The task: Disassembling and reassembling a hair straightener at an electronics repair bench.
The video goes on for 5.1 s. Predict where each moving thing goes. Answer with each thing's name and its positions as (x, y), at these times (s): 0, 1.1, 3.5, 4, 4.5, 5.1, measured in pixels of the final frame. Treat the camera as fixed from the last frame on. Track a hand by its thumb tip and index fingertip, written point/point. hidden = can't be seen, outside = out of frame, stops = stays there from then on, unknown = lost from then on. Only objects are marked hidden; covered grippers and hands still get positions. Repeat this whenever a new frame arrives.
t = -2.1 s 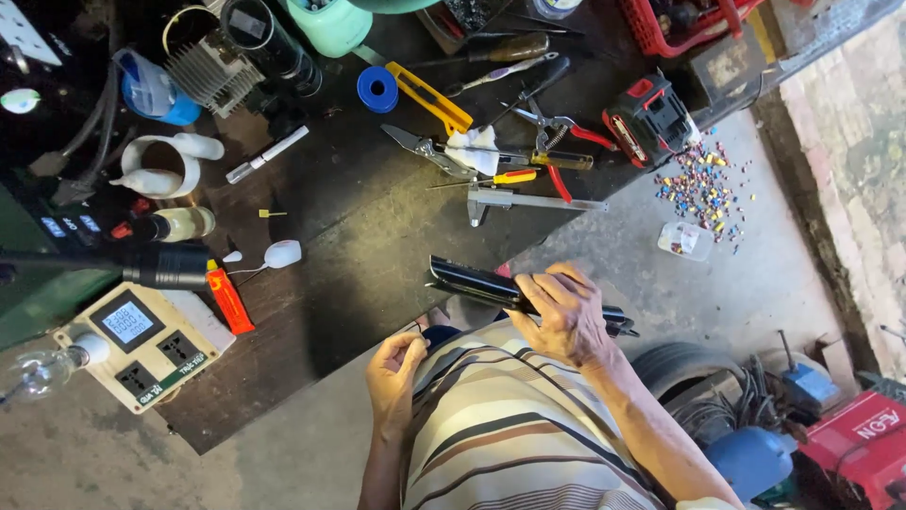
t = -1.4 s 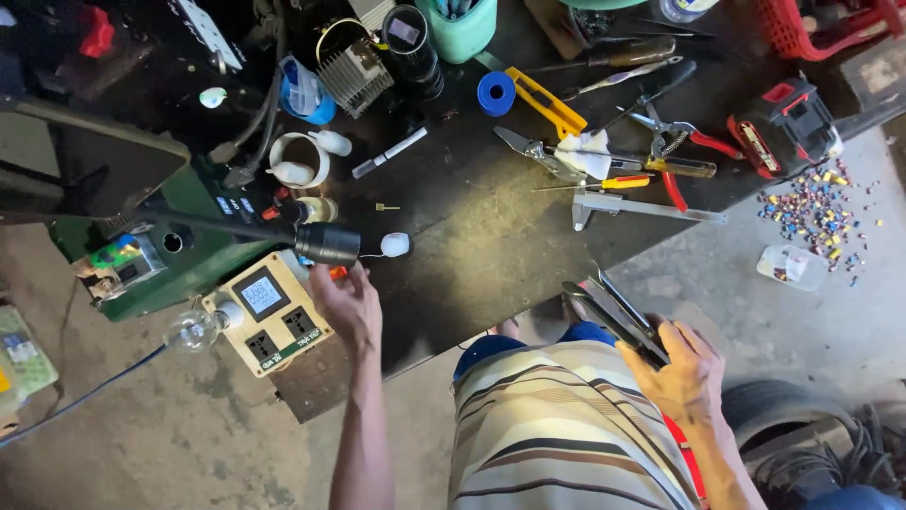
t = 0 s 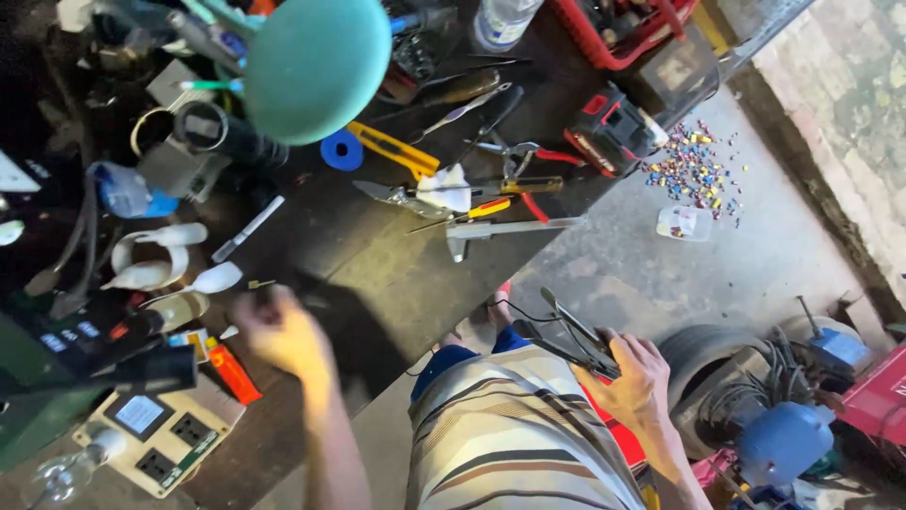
black hair straightener: (583, 348) (565, 319) outside outside outside outside
steel vernier caliper: (505, 228) (360, 233) hidden hidden hidden hidden
left hand: (274, 291)/(254, 294) (356, 244)/(346, 227) unknown
right hand: (574, 362)/(596, 337) (577, 334)/(571, 295) outside outside outside outside

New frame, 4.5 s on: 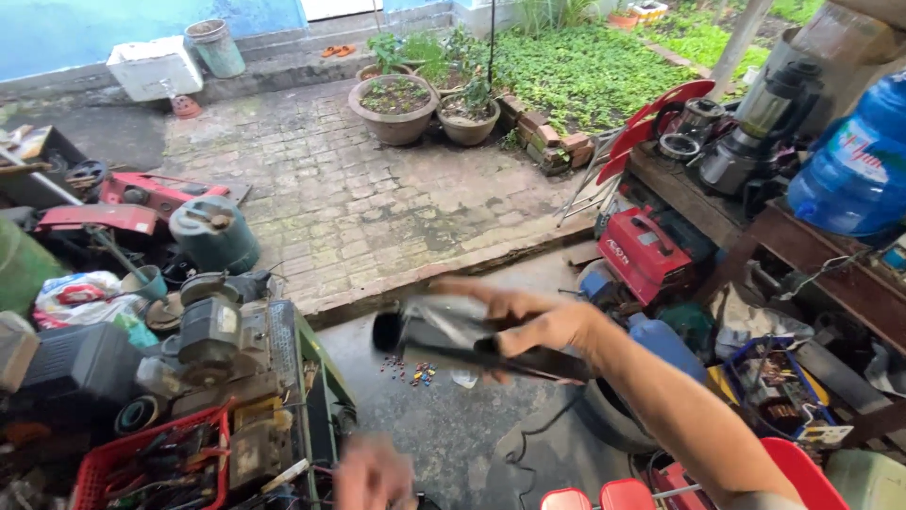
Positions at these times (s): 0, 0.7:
black hair straightener: (481, 344) (451, 319)
left hand: (352, 410)/(379, 416) (430, 360)/(395, 310)

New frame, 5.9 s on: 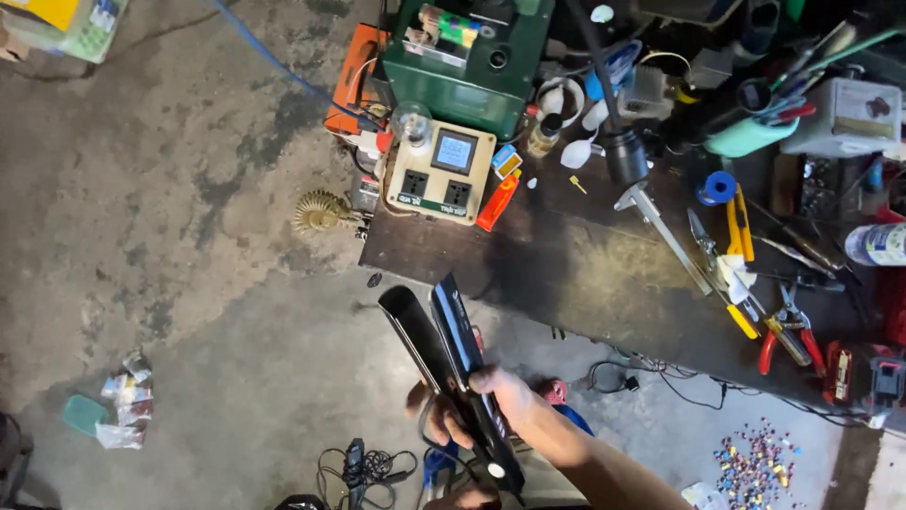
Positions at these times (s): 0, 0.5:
black hair straightener: (453, 382) (465, 469)
right hand: (478, 407)/(424, 405) (480, 493)/(439, 469)

